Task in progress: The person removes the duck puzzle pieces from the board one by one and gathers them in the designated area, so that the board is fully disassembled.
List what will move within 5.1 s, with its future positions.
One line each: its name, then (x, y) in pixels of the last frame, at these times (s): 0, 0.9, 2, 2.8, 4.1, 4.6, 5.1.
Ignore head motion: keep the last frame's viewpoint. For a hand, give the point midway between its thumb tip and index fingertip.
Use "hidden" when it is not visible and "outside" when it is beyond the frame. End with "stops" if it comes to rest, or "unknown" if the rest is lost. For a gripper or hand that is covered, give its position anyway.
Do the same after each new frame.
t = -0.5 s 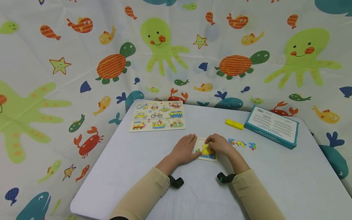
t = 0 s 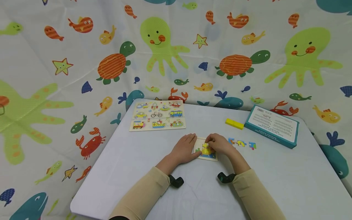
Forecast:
yellow duck body puzzle piece: (206, 147) (205, 147) (216, 142) (239, 145) (243, 151) stops
right hand: (205, 144) (204, 144) (216, 138) (239, 142) (242, 147) (242, 147) (241, 144)

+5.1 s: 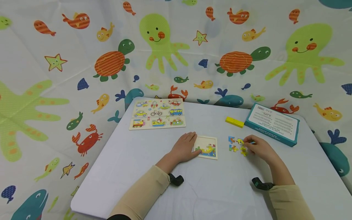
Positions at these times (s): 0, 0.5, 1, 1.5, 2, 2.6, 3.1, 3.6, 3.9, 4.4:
yellow and red edge puzzle piece: (212, 146) (212, 146) (212, 146) (212, 146) (211, 147) (211, 147) (211, 147) (211, 145) (216, 143) (232, 144)
right hand: (241, 143) (226, 141) (214, 141) (208, 144) (208, 145) (207, 144) (207, 144) (208, 143) (213, 141) (229, 140)

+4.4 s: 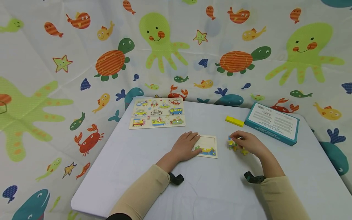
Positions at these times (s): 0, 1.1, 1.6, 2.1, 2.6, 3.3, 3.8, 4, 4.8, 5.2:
yellow and red edge puzzle piece: (232, 143) (256, 152) stops
right hand: (229, 139) (254, 148) (254, 149) (254, 148) (254, 147) (223, 139) (202, 142) (198, 144) (197, 147) (196, 147)

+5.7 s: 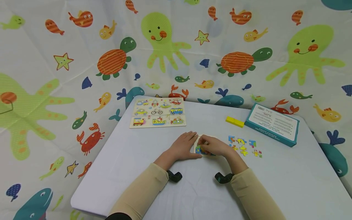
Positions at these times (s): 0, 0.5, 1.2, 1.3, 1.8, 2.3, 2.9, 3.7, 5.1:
green and blue corner puzzle piece: (199, 150) (199, 149) (204, 147) (206, 146) (220, 146) (230, 151) (234, 156) stops
right hand: (197, 146) (197, 146) (202, 142) (204, 141) (219, 143) (229, 148) (232, 153) (232, 153) (208, 143)

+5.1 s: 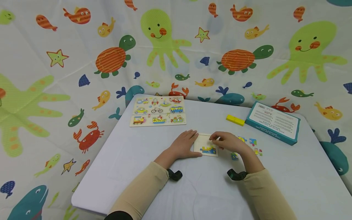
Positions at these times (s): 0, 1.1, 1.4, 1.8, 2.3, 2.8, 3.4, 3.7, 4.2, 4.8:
yellow and blue edge puzzle piece: (206, 150) (206, 150) (206, 150) (206, 150) (206, 150) (206, 149) (206, 149) (206, 147) (212, 145) (231, 148)
right hand: (209, 142) (201, 146) (201, 146) (201, 147) (201, 147) (201, 147) (201, 147) (202, 146) (208, 143) (227, 146)

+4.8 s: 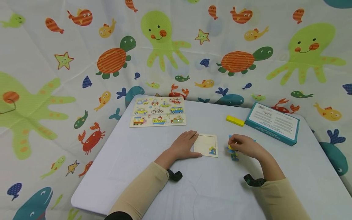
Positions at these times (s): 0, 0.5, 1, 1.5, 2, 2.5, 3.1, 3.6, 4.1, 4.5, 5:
yellow and blue edge puzzle piece: (231, 148) (243, 154) (246, 157) (246, 158) (246, 158) (246, 158) hidden hidden hidden hidden hidden
right hand: (227, 146) (240, 151) (242, 155) (242, 155) (240, 150) (224, 144) (211, 143) (209, 146) stops

